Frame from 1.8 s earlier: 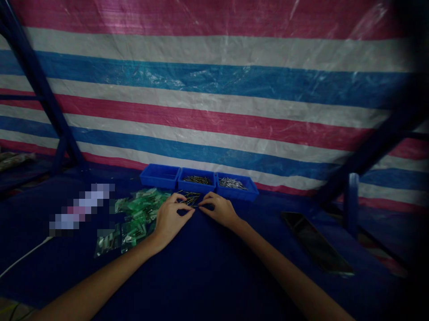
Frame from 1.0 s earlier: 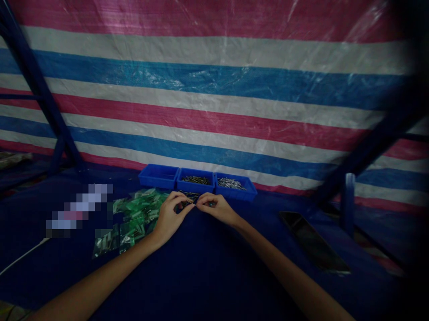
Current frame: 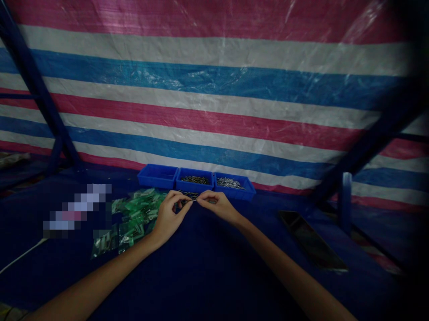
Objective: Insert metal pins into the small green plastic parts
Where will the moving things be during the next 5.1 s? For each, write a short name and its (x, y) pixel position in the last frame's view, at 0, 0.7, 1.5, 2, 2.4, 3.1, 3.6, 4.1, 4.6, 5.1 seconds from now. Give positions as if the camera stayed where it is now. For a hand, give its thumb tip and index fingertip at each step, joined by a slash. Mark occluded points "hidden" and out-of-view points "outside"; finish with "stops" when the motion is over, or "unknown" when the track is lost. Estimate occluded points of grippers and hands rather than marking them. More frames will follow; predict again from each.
thin metal pin: hidden hidden hidden hidden hidden hidden (188, 208) (191, 207) (193, 202) (200, 197)
left hand: (191, 202)/(192, 201) (191, 206)/(192, 204) (190, 205)/(191, 204) (191, 203)/(190, 203) (190, 209)/(188, 201) (184, 210)/(185, 209) (184, 206)/(184, 207) (191, 202)/(192, 202) (191, 202)/(191, 203) (194, 208)/(191, 207)
right hand: (197, 202)/(196, 204) (198, 200)/(196, 201) (198, 201)/(196, 201) (196, 209)/(194, 209) (203, 195)/(200, 195) (201, 204)/(197, 199) (195, 210)/(192, 206) (191, 211)/(189, 212) (195, 204)/(195, 205) (202, 194)/(201, 196)

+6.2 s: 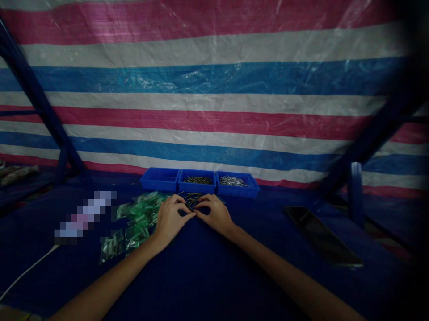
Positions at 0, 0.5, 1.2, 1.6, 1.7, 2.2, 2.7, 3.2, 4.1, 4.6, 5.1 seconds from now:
thin metal pin: hidden hidden (197, 207) (194, 206) (195, 205) (198, 204) (197, 203) (198, 204) (203, 198) (206, 193) hidden
left hand: (194, 211)/(190, 213) (196, 216)/(198, 216) (194, 209)/(192, 205) (193, 208)/(195, 207) (193, 206)/(194, 206) (195, 206)/(195, 203) (193, 203)/(194, 203) (195, 205)/(195, 204) (194, 206)/(192, 207) (188, 201)/(192, 201) (189, 202)/(186, 204)
right hand: (196, 210)/(195, 209) (196, 210)/(195, 210) (202, 207)/(200, 204) (199, 210)/(195, 205) (200, 208)/(196, 201) (199, 209)/(196, 208) (201, 205)/(199, 203) (202, 204)/(199, 203) (206, 198)/(203, 197) (207, 191)/(204, 189) (200, 204)/(200, 205)

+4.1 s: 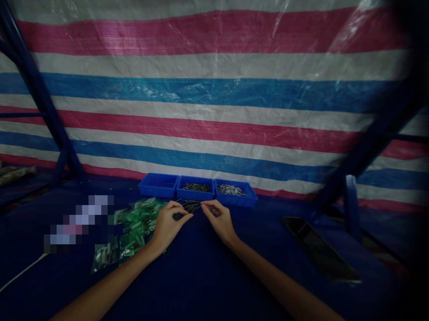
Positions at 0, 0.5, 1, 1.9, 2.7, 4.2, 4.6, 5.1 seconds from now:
left hand: (192, 214)/(189, 214) (186, 208)/(189, 209) (187, 210)/(183, 211) (182, 215)/(184, 213) (190, 216)/(192, 215) stops
right hand: (203, 206)/(201, 205) (205, 198)/(202, 197) (198, 212)/(197, 213) (198, 215)/(193, 213) (194, 221)/(192, 214) (198, 215)/(196, 212) stops

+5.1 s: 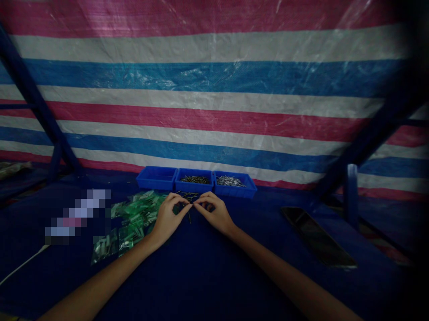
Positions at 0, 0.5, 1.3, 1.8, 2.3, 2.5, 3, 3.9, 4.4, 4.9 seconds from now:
thin metal pin: (192, 204) (199, 197) hidden hidden hidden hidden hidden hidden hidden hidden
thin metal pin: (190, 218) (190, 218) (190, 218) (190, 218) (189, 216) (188, 210) (195, 206) (192, 199) (188, 204) (197, 197)
left hand: (190, 205)/(190, 205) (191, 213)/(189, 211) (186, 207)/(186, 208) (187, 205)/(186, 207) (186, 201)/(183, 206) (185, 199)/(184, 203) (192, 205)/(191, 203) (190, 202)/(191, 201) (187, 201)/(189, 200) (192, 205)/(190, 206)
right hand: (196, 204)/(194, 204) (201, 196)/(199, 195) (192, 217)/(187, 212) (195, 218)/(189, 219) (193, 218)/(190, 219) (195, 211)/(192, 210) (194, 209)/(193, 208) (195, 199)/(193, 198) (190, 207)/(189, 208) (201, 190)/(199, 191)

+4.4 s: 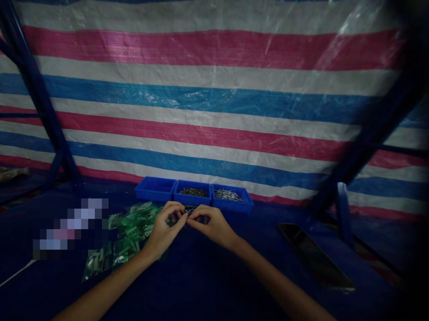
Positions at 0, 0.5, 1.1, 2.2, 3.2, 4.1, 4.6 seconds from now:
thin metal pin: (187, 217) (196, 211) hidden hidden hidden hidden hidden
left hand: (186, 214)/(187, 213) (191, 219)/(188, 219) (188, 217)/(192, 217) (187, 222)/(188, 223) (187, 214)/(188, 214) (188, 219)/(189, 220) (187, 218)/(188, 217)
right hand: (188, 220)/(187, 221) (200, 203)/(197, 204) (206, 198)/(200, 194) (197, 220)/(195, 219) (191, 218)/(188, 219) (196, 215)/(194, 215) (191, 224)/(188, 224)

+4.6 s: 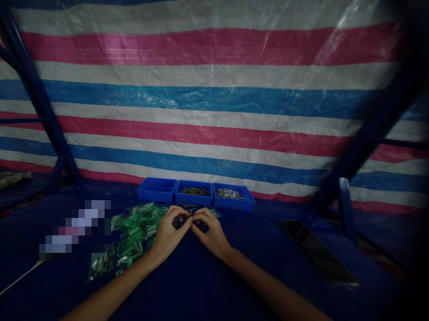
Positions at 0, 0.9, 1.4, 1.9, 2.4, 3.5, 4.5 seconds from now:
thin metal pin: (192, 220) (193, 219) (190, 218) (198, 215) (204, 207) hidden hidden
left hand: (189, 218)/(190, 216) (193, 223)/(193, 223) (187, 214)/(188, 214) (190, 219)/(188, 212) (196, 222)/(197, 224) (197, 224)/(196, 227) (190, 218)/(192, 220)
right hand: (193, 223)/(190, 223) (195, 218)/(192, 216) (193, 220)/(191, 220) (199, 212)/(197, 212) (206, 202)/(203, 204) (199, 224)/(192, 221) (199, 225)/(195, 225)

